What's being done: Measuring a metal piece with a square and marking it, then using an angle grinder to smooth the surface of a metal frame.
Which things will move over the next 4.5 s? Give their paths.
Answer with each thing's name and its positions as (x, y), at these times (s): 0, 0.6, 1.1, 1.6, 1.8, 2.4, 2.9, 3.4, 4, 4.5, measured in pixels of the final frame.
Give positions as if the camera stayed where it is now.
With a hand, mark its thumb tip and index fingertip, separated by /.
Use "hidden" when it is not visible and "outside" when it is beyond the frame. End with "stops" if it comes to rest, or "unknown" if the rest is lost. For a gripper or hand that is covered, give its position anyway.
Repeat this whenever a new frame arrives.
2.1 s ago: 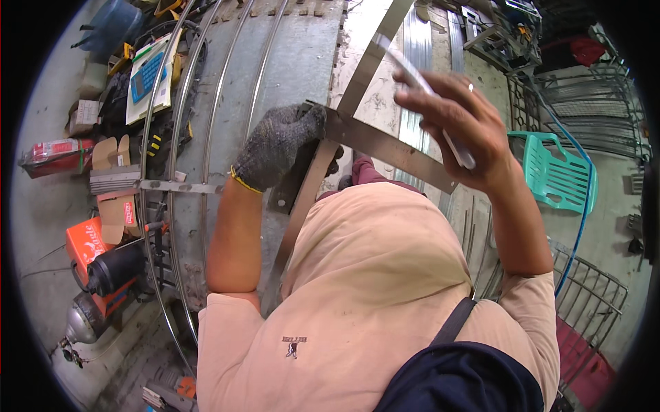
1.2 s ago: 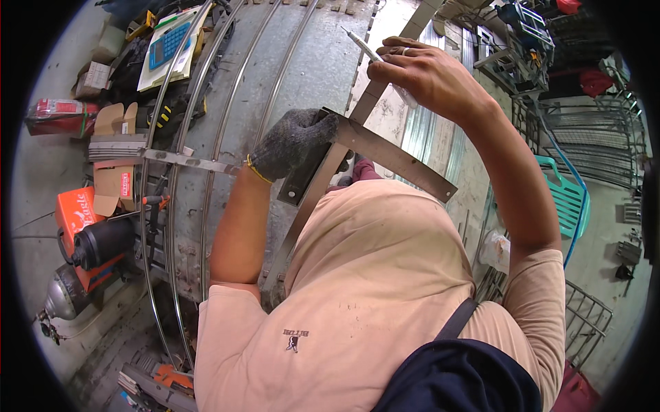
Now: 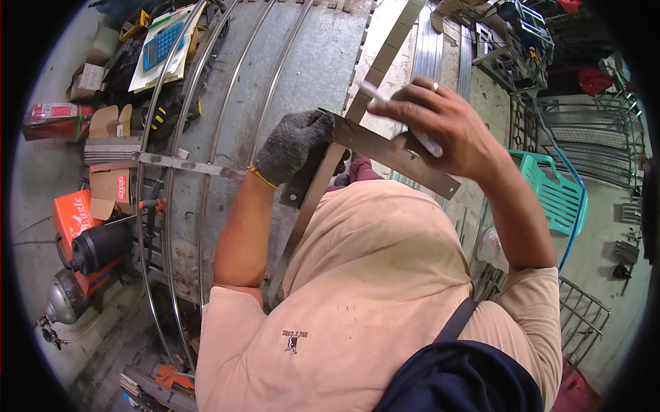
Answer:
steel try square: (364, 141) (364, 142) (372, 138) (376, 143) (377, 156) (384, 160) (386, 159) (375, 153) (374, 152) (371, 135)
long flat metal bar: (357, 109) (362, 104) (367, 105) (368, 114) (377, 117) (387, 120) (388, 120) (387, 108) (379, 112) (368, 99)
white marker pen: (402, 117) (390, 145) (392, 98) (377, 93) (401, 78) (407, 90) (408, 89) (422, 153) (441, 170) (427, 147)
left hand: (329, 114)/(338, 134) (329, 119)/(332, 129) (339, 108)/(343, 128) (336, 117)/(340, 133) (347, 144)/(338, 144) (357, 133)/(349, 151) (359, 127)/(356, 147) (347, 138)/(348, 146) (340, 141)/(345, 140) (356, 139)/(343, 124)
right hand: (395, 141)/(373, 106) (399, 164)/(384, 142) (406, 119)/(384, 103) (395, 104)/(373, 96) (404, 89)/(396, 81) (406, 99)/(400, 93) (412, 101)/(400, 91) (422, 173)/(411, 142) (439, 178)/(442, 169) (415, 177)/(421, 154)

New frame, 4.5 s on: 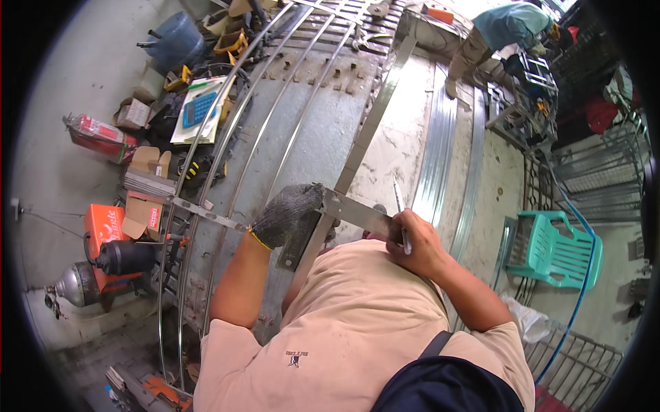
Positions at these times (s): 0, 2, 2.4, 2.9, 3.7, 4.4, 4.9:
steel try square: (346, 209) (302, 161) stops
long flat metal bar: (345, 179) (236, 256) (242, 254) (269, 254) (286, 195) stops
white marker pen: (402, 218) (292, 88) (365, 68) hidden hidden hidden (308, 151)
left hand: (330, 213)/(327, 199) (248, 222)/(229, 229) (244, 253)/(221, 246) (229, 296)/(236, 277) (281, 281)/(288, 274) (271, 220)/(278, 224) (268, 211)/(272, 209)
right hand: (391, 245)/(395, 224) (311, 128)/(306, 112) (359, 106)/(364, 91) (375, 133)/(369, 120) (328, 175)/(318, 163) (325, 159)/(307, 153) (324, 143)/(311, 134)

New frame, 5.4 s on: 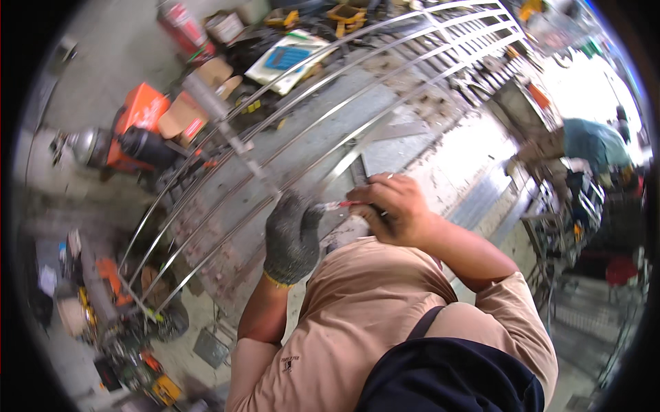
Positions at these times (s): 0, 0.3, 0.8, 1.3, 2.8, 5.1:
white marker pen: (342, 205) (383, 225) (388, 168) (389, 140) stops
orange cordless angle grinder: hidden hidden (500, 61) (500, 61) (500, 61) (514, 144)
brown abrasive disc: hidden hidden (491, 65) (491, 65) (491, 65) (533, 92)
left hand: (319, 207)/(316, 209) (353, 223)/(348, 219) (368, 173)/(364, 166) (364, 141)/(353, 127) (456, 106)/(456, 101) (530, 101)/(517, 85)
right hand: (354, 210)/(354, 200) (379, 227)/(384, 225) (416, 231)/(430, 211) (458, 277)/(458, 283) (498, 141)/(496, 132) (552, 93)/(547, 86)

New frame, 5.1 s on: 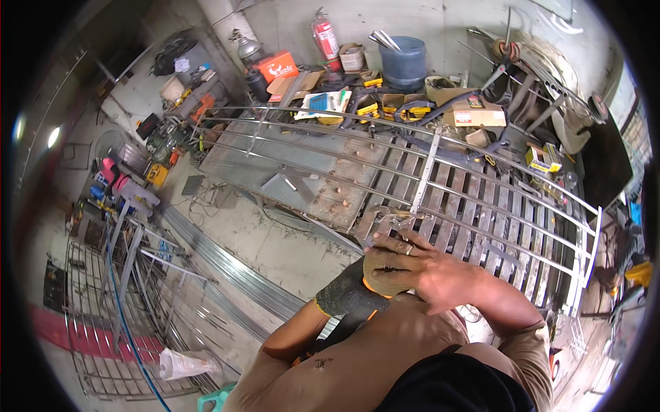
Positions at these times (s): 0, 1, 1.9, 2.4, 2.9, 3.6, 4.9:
orange cordless angle grinder: (361, 307) (348, 317) (358, 324) (365, 319) (368, 300) (370, 281) (398, 277)
brown abrasive disc: (386, 272) (379, 271) (401, 274) (408, 270) (429, 245) (455, 251) (455, 251)
left hand: (400, 291)/(409, 264) (395, 316)/(414, 295) (404, 295)/(417, 282) (404, 303)/(419, 278) (390, 258)/(403, 272) (391, 284)/(393, 260) (416, 275)/(410, 258)
right hand: (408, 307)/(376, 270) (387, 292)/(379, 266) (419, 284)/(392, 250) (435, 239)/(425, 228) (442, 244)/(440, 243) (555, 176)/(552, 166) (591, 108)/(597, 100)

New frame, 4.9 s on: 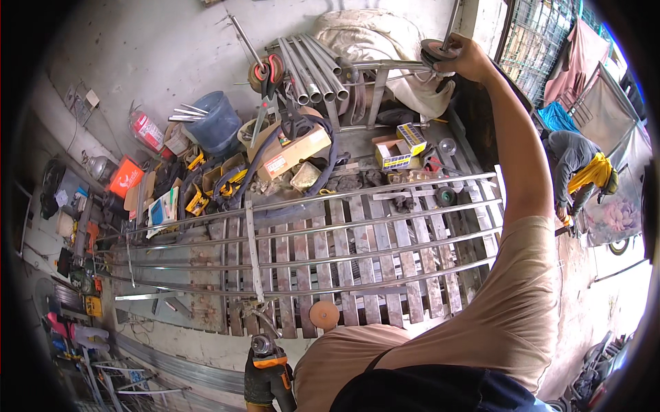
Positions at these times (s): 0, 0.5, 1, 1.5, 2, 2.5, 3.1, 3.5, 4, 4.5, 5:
orange cordless angle grinder: (271, 371) (272, 371) (271, 368) (277, 372) (277, 376) (269, 378) (271, 368) (270, 365) (285, 378) outside outside
black disc with orange label: (438, 49) (441, 44) outside (243, 11) (231, 20) (261, 63) stops
grey flap disc: (435, 60) (437, 56) hidden hidden hidden outside (440, 38) outside (432, 180) (267, 366) (258, 375)
left hand: (281, 368)/(274, 351) (282, 368)/(273, 350) (282, 367)/(273, 350) (286, 369)/(272, 352) (285, 372)/(273, 356) (279, 377)/(272, 362) (283, 368)/(276, 350) (278, 366)/(275, 346) (295, 366)/(280, 340) (289, 393)/(266, 362) (277, 402)/(250, 369)
right hand: (438, 62)/(446, 45) (440, 57)/(449, 42) outside (258, 24)/outside (240, 36)/(254, 16) outside (436, 47)/(453, 39) outside (434, 165)/(410, 163) (251, 359)/(269, 357) (240, 365)/(246, 360)

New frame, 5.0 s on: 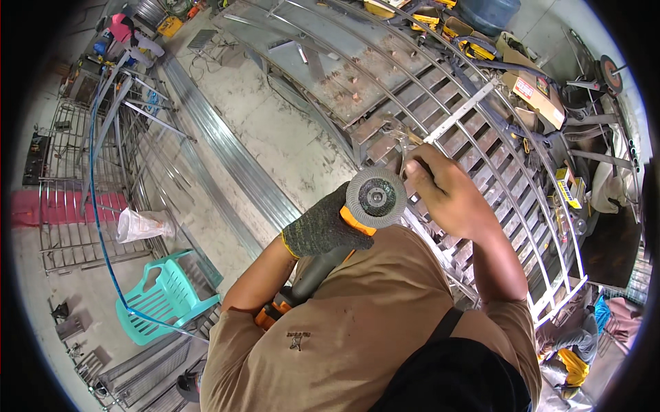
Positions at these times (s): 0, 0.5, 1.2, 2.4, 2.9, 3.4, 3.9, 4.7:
orange cordless angle grinder: (328, 257) (321, 255) (323, 255) (317, 257) (312, 260) (244, 238) (160, 135) (266, 29)
grey flap disc: (375, 197) (368, 196) (372, 192) (365, 197) (357, 200) (279, 136) (126, 165) (241, 26)
left hand: (370, 243)/(379, 185) (367, 238)/(382, 184) (368, 239)/(383, 184) (364, 240)/(375, 196) (363, 233)/(376, 189) (298, 169)/(285, 116) (162, 134)/(118, 107) (202, 127)/(191, 122)
right hand: (407, 176)/(414, 177) (384, 215)/(369, 205) (377, 208)/(370, 185) (375, 247)/(378, 190) (354, 237)/(334, 201) (264, 165)/(244, 141) (202, 160)/(206, 138) (261, 42)/(261, 32)

